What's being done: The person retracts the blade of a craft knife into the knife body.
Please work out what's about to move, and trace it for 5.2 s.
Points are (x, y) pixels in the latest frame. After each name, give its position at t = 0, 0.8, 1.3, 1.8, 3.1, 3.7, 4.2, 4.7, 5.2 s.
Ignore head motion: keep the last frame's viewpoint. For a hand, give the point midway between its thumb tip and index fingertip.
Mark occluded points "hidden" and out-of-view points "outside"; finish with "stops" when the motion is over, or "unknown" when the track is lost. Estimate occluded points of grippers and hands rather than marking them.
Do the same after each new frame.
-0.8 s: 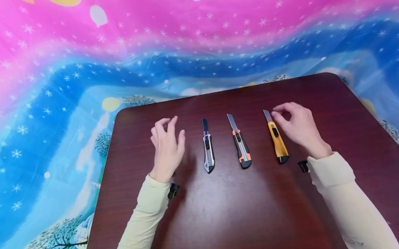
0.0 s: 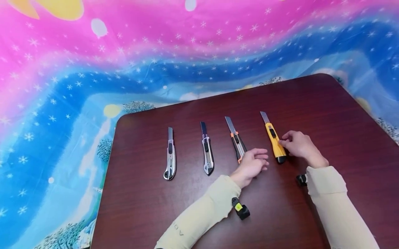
yellow craft knife: (275, 141) (275, 140) (276, 140) (267, 139) (231, 141) (230, 142) (230, 144) (227, 145) (226, 146)
right hand: (284, 141) (281, 141) (282, 142) (274, 140) (230, 129) (228, 127) (224, 131) stops

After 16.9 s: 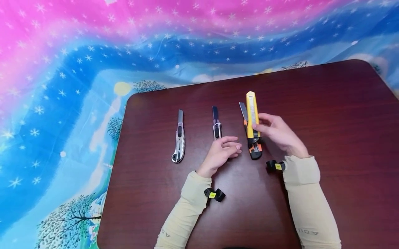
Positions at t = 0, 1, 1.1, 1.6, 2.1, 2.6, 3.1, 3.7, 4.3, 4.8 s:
yellow craft knife: (252, 117) (289, 125) stops
orange and black craft knife: (252, 142) (252, 142) (252, 142) (252, 142) (252, 142) (252, 142) (257, 134) (257, 127) (254, 126) (254, 128)
left hand: (241, 143) (258, 144) (259, 145) (261, 146) (262, 148) (261, 147) (261, 147) (258, 137) (254, 142) (261, 152)
right hand: (255, 122) (294, 128) (294, 128) (295, 132) (298, 127) (265, 127) (257, 132) (256, 124) (252, 120) (251, 119)

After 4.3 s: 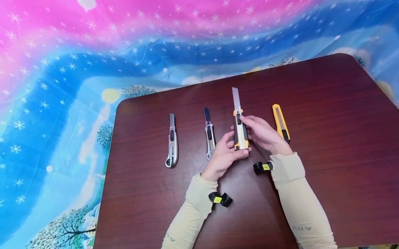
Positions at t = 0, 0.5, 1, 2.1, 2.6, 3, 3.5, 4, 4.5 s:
left hand: (245, 141) (252, 151) (251, 152) (250, 151) stops

